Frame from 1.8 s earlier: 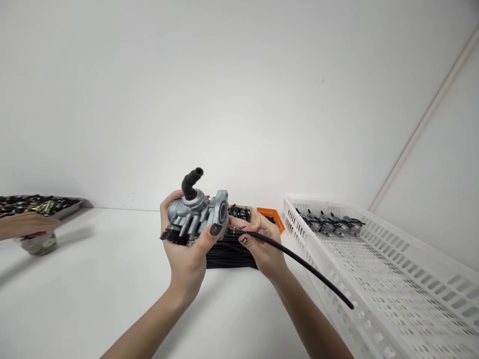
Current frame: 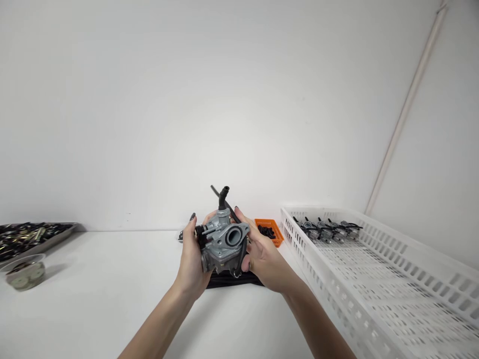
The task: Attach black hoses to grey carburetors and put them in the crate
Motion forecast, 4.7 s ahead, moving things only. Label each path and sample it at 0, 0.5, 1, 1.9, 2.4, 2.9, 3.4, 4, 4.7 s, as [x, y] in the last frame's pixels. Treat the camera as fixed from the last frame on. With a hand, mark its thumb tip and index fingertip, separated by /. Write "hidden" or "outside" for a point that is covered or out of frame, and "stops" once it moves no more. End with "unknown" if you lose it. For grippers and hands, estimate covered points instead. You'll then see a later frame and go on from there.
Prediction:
grey carburetor with black elbow cap: [224, 242] [233, 248] [234, 242] [207, 226] [214, 226] [215, 227] [215, 225] [225, 231] [221, 238]
long black rubber hose: [234, 215] [216, 220] [218, 250] [221, 239] [226, 229] [225, 231] [225, 230] [227, 237] [228, 251]
left hand: [200, 213]/[224, 210] [217, 222]/[226, 227] [223, 220]/[228, 215] [209, 217]/[196, 203] [215, 216]/[206, 205] [215, 217]/[206, 206] [216, 215]/[207, 206] [225, 219]/[215, 208] [204, 210]/[218, 208]
right hand: [233, 259]/[234, 210] [241, 281]/[236, 208] [254, 257]/[241, 203] [246, 246]/[234, 249] [242, 236]/[241, 239] [236, 238]/[240, 240] [237, 237]/[240, 228] [233, 238]/[237, 213] [220, 271]/[236, 215]

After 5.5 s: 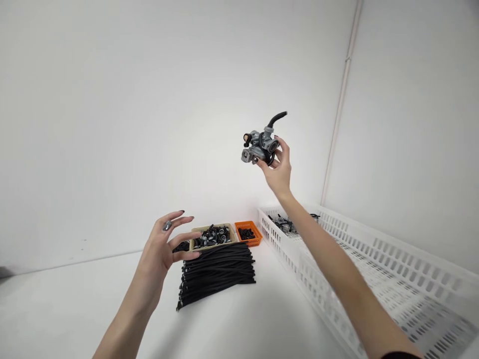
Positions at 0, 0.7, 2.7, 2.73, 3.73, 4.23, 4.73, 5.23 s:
grey carburetor with black elbow cap: [261, 146] [288, 231] [287, 232] [287, 232] [283, 228] stops
left hand: [172, 220]/[183, 212] [181, 219]/[185, 216] [184, 224]/[191, 220] [183, 224]/[191, 220] [157, 225]/[168, 220] [154, 222]/[168, 222] [156, 225]/[169, 222] [186, 233]/[187, 222]
right hand: [257, 162]/[275, 138] [292, 240]/[285, 226] [285, 242]/[283, 228] [286, 242]/[283, 228] unknown

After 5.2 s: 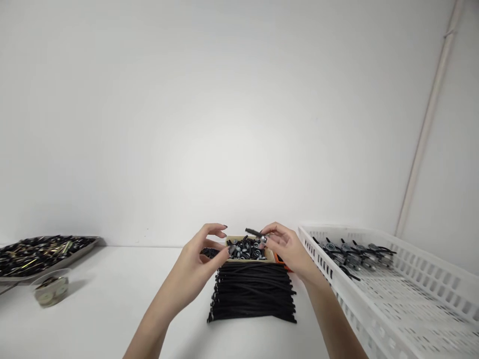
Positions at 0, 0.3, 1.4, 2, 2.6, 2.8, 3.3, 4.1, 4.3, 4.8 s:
metal cap with black rubber elbow: [259, 235] [280, 257] [262, 256] [256, 251] [256, 258] [257, 256] [257, 253] [255, 267] [258, 267] [261, 270]
left hand: [227, 244]/[227, 231] [248, 269]/[254, 264] [236, 262]/[247, 257] [234, 257]/[239, 256] [240, 261]/[242, 258] [240, 262]/[250, 250] [242, 260]/[247, 253] [241, 264]/[246, 265] [243, 266]/[250, 266] [249, 264]/[255, 269]
right hand: [263, 237]/[262, 235] [284, 261]/[280, 250] [265, 266]/[264, 252] [259, 262]/[260, 248] [261, 264]/[259, 259] [261, 268]/[260, 258] [260, 260]/[260, 248] [254, 272]/[254, 262] [254, 272]/[259, 264] [267, 271]/[261, 262]

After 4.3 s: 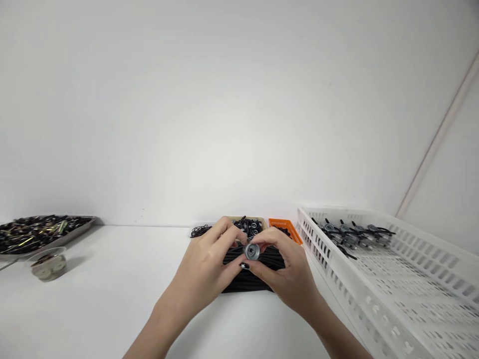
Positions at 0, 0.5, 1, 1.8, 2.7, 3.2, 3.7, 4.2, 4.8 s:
metal cap with black rubber elbow: [251, 251] [254, 255] [255, 256] [250, 252] [285, 237] [296, 234] [285, 240] [261, 264] [250, 285]
grey carburetor: hidden hidden hidden [123, 290] [123, 290] [159, 317] [202, 348] [238, 309] [241, 310]
left hand: [235, 250]/[242, 251] [241, 248]/[248, 254] [238, 249]/[247, 256] [240, 249]/[244, 250] [121, 309]/[124, 301] unknown
right hand: [247, 258]/[252, 249] [260, 257]/[254, 247] [256, 258]/[241, 238] [250, 273]/[239, 238] [283, 230]/[282, 230] [295, 228]/[294, 227] [284, 232]/[284, 233] [260, 258]/[265, 256] [251, 287]/[249, 281]

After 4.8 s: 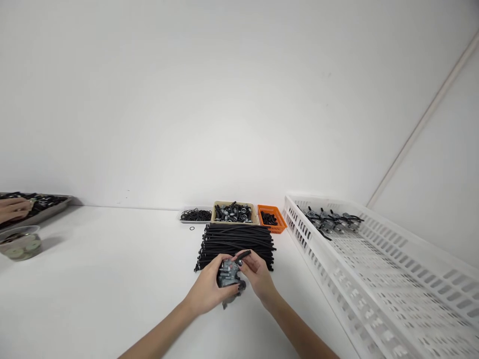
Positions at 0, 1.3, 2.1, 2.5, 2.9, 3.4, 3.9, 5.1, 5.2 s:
grey carburetor: [231, 279] [234, 286] [233, 288] stops
left hand: [235, 284]/[234, 261] [232, 285]/[238, 265] [233, 284]/[238, 265] [233, 285]/[238, 267] stops
right hand: [239, 261]/[237, 258] [242, 264]/[233, 261] [236, 272]/[232, 265] [245, 270]/[239, 267] [240, 272]/[235, 263] [238, 273]/[234, 267] [244, 270]/[242, 268] [243, 271]/[237, 267] [243, 271]/[238, 267]

